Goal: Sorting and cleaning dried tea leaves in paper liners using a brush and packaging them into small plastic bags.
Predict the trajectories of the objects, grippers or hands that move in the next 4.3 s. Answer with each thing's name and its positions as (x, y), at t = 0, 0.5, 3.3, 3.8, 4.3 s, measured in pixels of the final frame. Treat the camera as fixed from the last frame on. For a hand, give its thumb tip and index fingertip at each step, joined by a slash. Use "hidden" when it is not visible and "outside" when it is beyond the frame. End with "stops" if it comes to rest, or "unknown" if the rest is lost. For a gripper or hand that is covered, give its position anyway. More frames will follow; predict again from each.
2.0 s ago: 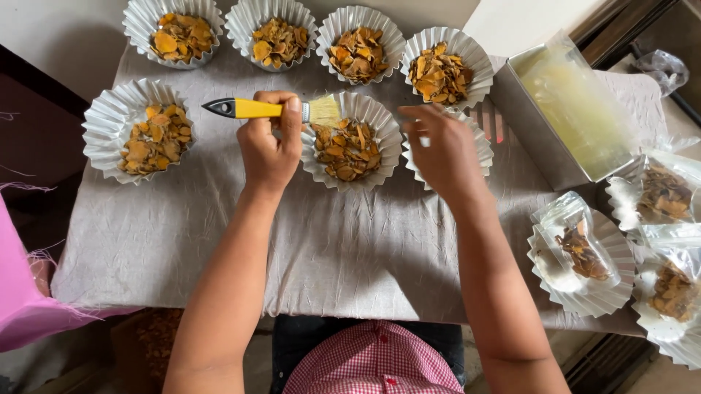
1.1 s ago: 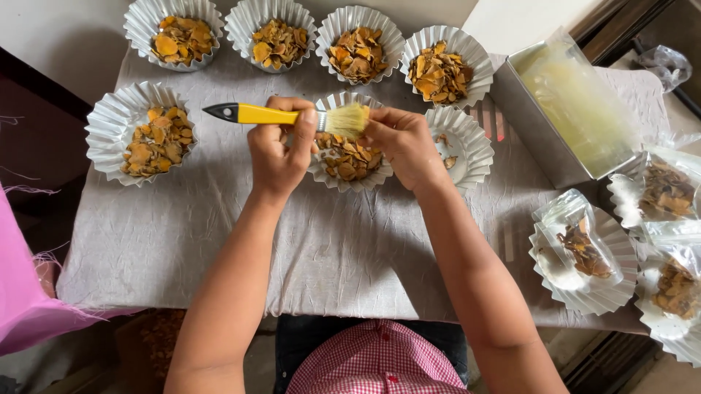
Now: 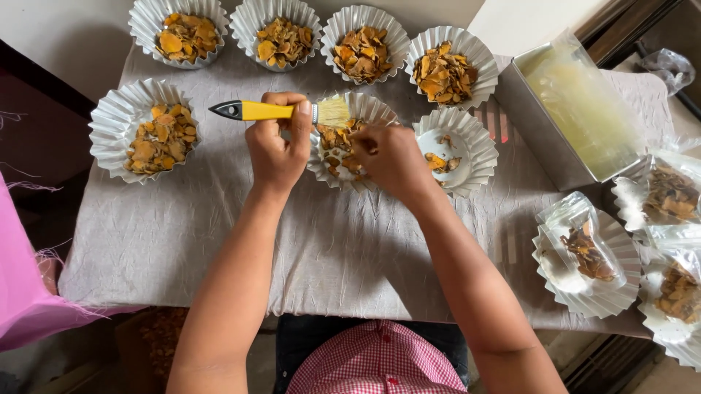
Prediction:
left hand: (302, 103)/(304, 103) (302, 107)/(304, 107) (314, 102)/(308, 110) (310, 100)/(305, 107) (291, 92)/(289, 95)
right hand: (355, 149)/(353, 140) (403, 120)/(398, 114) unknown

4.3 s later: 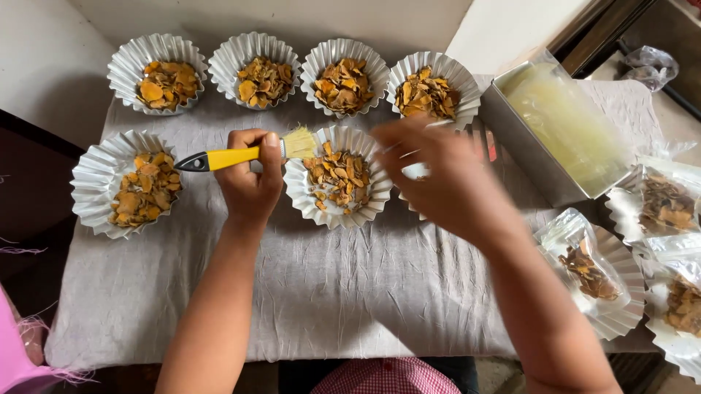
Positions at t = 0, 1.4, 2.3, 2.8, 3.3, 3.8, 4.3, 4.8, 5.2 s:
yellow-handled paintbrush: (248, 154) (243, 158) (272, 155) (278, 157) (270, 152) (261, 148) (267, 159) (286, 170) (276, 156)
left hand: (270, 139)/(270, 140) (271, 141)/(276, 149) (296, 143)/(295, 152) (305, 151)/(304, 158) (300, 145)/(301, 155) (286, 136)/(289, 146) (300, 148)/(301, 155) (320, 161)/(319, 163) (301, 145)/(301, 150)
right hand: (393, 154)/(382, 135) (375, 154)/(370, 145) (355, 202)/(349, 191) (361, 171)/(360, 157) (399, 169)/(397, 154) (343, 193)/(338, 175) (356, 177)/(353, 165) (387, 160)/(385, 150) (359, 182)/(360, 164)

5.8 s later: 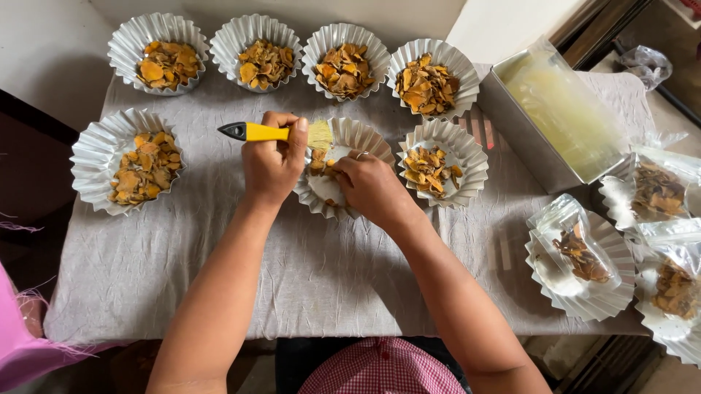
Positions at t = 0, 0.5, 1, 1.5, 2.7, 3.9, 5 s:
yellow-handled paintbrush: (276, 132) (274, 133) (337, 170) (280, 131) (293, 141) (273, 135) (285, 141)
left hand: (301, 122)/(299, 128) (304, 128)/(304, 137) (368, 178)/(359, 178) (303, 123)/(303, 128) (308, 132)/(303, 143) (303, 128)/(304, 134) (320, 134)/(316, 137)
right hand: (338, 176)/(334, 171) (385, 146)/(385, 138) (392, 153)/(393, 137) (331, 195)/(337, 159) (419, 152)/(424, 139) (366, 162)/(361, 152) (355, 158)/(354, 148)

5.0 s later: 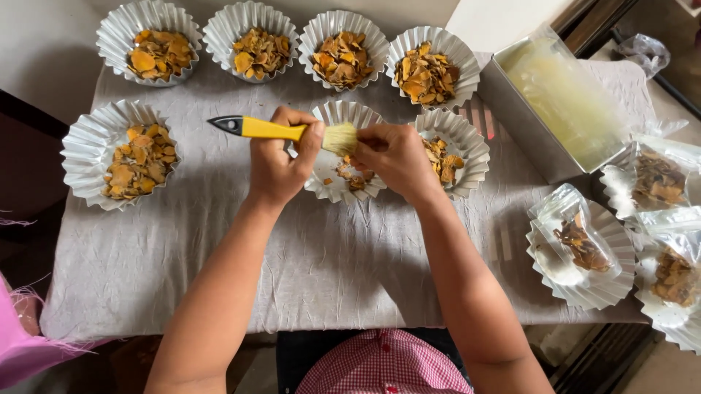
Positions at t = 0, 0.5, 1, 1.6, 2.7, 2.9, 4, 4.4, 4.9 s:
yellow-handled paintbrush: (284, 131) (286, 130) (281, 126) (283, 138) (291, 126) (283, 126) (314, 140) (264, 116) (258, 116)
left hand: (319, 124)/(316, 128) (311, 119)/(307, 122) (307, 114)/(302, 119) (310, 121)/(308, 121) (315, 120)/(311, 125) (311, 118)/(309, 121) (342, 142)/(337, 145) (291, 103)/(294, 112) (288, 101)/(291, 110)
right hand: (356, 149)/(355, 139) (407, 157)/(410, 145) (352, 167)/(351, 161) (412, 147)/(408, 138) (344, 171)/(344, 167) (346, 163)/(345, 159) (400, 145)/(397, 127) (335, 175)/(333, 157) (347, 177)/(345, 159)

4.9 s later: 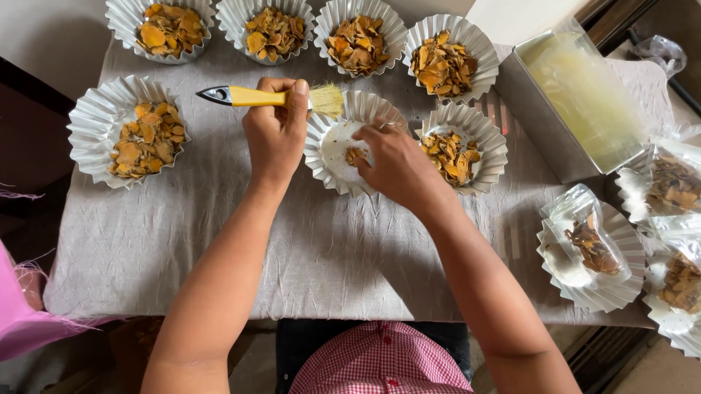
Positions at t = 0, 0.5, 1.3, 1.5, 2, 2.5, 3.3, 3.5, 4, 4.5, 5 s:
yellow-handled paintbrush: (269, 97) (272, 98) (267, 102) (303, 116) (298, 112) (290, 106) (288, 113) (287, 108) (287, 107) (296, 120) (279, 111)
left hand: (301, 83)/(304, 92) (303, 83)/(304, 94) (304, 87)/(306, 96) (337, 108)/(333, 113) (328, 104)/(325, 110) (316, 97)/(314, 103) (323, 104)/(323, 112) (318, 99)/(317, 107) (314, 98)/(313, 106) (333, 109)/(331, 113) (314, 97)/(312, 102)
right hand: (356, 165)/(354, 147) (346, 159)/(347, 155) (363, 132)/(358, 125) (379, 119)/(376, 114) (448, 142)/(449, 139) (348, 156)/(346, 152) (388, 125)/(399, 115) (446, 141)/(450, 129) (357, 161)/(352, 161) (374, 122)/(374, 122) (391, 187)/(393, 151)

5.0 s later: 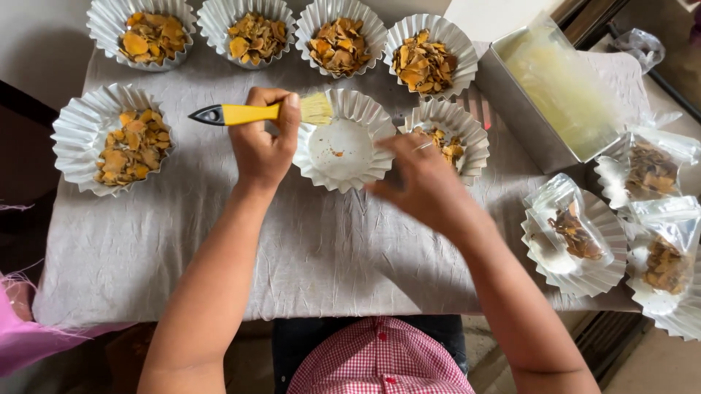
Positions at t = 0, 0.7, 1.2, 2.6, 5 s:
yellow-handled paintbrush: (261, 113) (222, 108) (245, 109) (115, 36) (243, 77)
silver fluted paper liner: (343, 140) (539, 162) (592, 228) (620, 224) (605, 231)
left hand: (294, 98)/(293, 103) (251, 88)/(254, 96) (273, 93)/(271, 99) (131, 38)/(136, 60) (392, 142)/(397, 130)
right hand: (375, 184)/(376, 148) (530, 226)/(532, 221) (573, 289)/(578, 265) (554, 271)/(588, 241) (678, 257)/(675, 250)

